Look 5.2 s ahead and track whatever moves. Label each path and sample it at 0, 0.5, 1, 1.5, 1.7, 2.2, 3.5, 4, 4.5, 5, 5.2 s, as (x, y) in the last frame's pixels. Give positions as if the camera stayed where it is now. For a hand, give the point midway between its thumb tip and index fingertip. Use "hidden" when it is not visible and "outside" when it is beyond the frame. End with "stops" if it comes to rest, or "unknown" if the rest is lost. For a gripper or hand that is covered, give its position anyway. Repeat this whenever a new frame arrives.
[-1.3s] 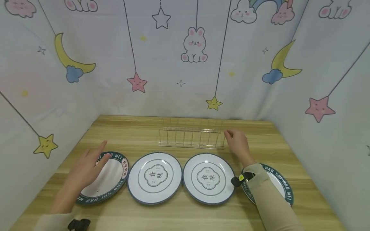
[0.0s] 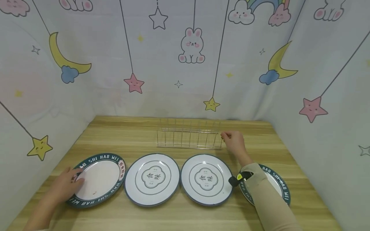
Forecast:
white plate with green lettered rim: (96, 180) (95, 180) (95, 178) (97, 173) (97, 168) (100, 154) (132, 131) (144, 127) (144, 123) (147, 120) (149, 118)
left hand: (84, 171) (80, 171) (77, 168) (75, 164) (74, 162) (76, 151) (109, 128) (122, 123) (123, 120) (129, 117) (132, 115)

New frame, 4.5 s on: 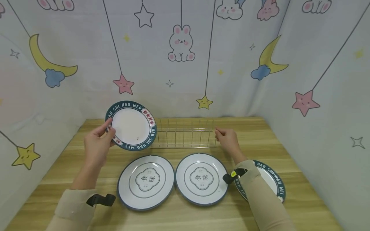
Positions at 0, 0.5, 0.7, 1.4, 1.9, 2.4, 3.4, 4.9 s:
white plate with green lettered rim: (131, 126) (134, 123) (136, 121) (143, 117) (147, 117) (153, 122) stops
left hand: (112, 123) (117, 119) (120, 118) (128, 112) (135, 111) (146, 115) (146, 119) (132, 146)

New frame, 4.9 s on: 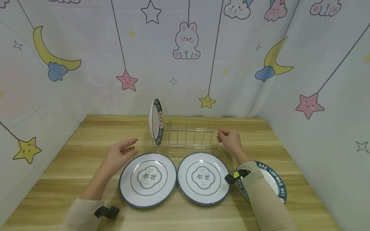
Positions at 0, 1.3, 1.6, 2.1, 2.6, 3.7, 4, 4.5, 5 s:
white plate with thin blue rim: (148, 180) (148, 180) (148, 180) (147, 180) (146, 179) (145, 174) (144, 170) (143, 164) (141, 150)
left hand: (136, 143) (132, 165) (132, 168) (132, 168) (130, 167) (125, 163) (122, 161) (118, 157) (114, 148)

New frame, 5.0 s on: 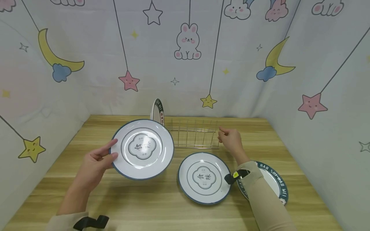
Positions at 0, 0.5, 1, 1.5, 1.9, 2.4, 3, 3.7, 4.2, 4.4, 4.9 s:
white plate with thin blue rim: (142, 149) (144, 138) (146, 129) (147, 123) (149, 119) (151, 116) (154, 112) (159, 112) (162, 117) (163, 119) (164, 123)
left hand: (116, 147) (117, 139) (123, 132) (128, 128) (132, 125) (138, 122) (147, 119) (153, 118) (158, 120) (159, 121) (160, 124)

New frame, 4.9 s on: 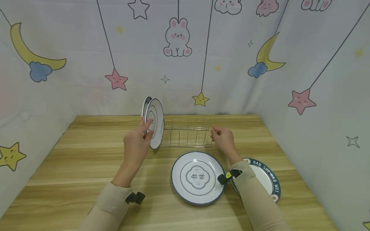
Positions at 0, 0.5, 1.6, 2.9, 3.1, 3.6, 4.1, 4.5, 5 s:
white plate with thin blue rim: (154, 123) (153, 124) (155, 121) (160, 115) stops
left hand: (150, 125) (150, 125) (148, 123) (159, 143) (162, 146) (166, 151) (170, 158) (175, 161) (178, 167)

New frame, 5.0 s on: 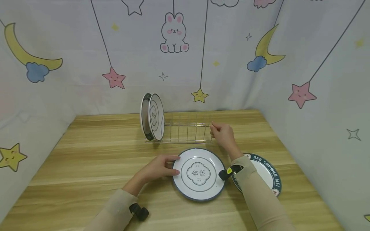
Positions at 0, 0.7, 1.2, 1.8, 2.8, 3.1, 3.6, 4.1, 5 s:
white plate with thin blue rim: (198, 174) (199, 173) (195, 171) (187, 161) (175, 131) (171, 125) (163, 114) (158, 107) (153, 104)
left hand: (177, 164) (178, 164) (174, 159) (168, 152) (153, 130) (149, 125) (144, 118) (143, 115) (142, 115)

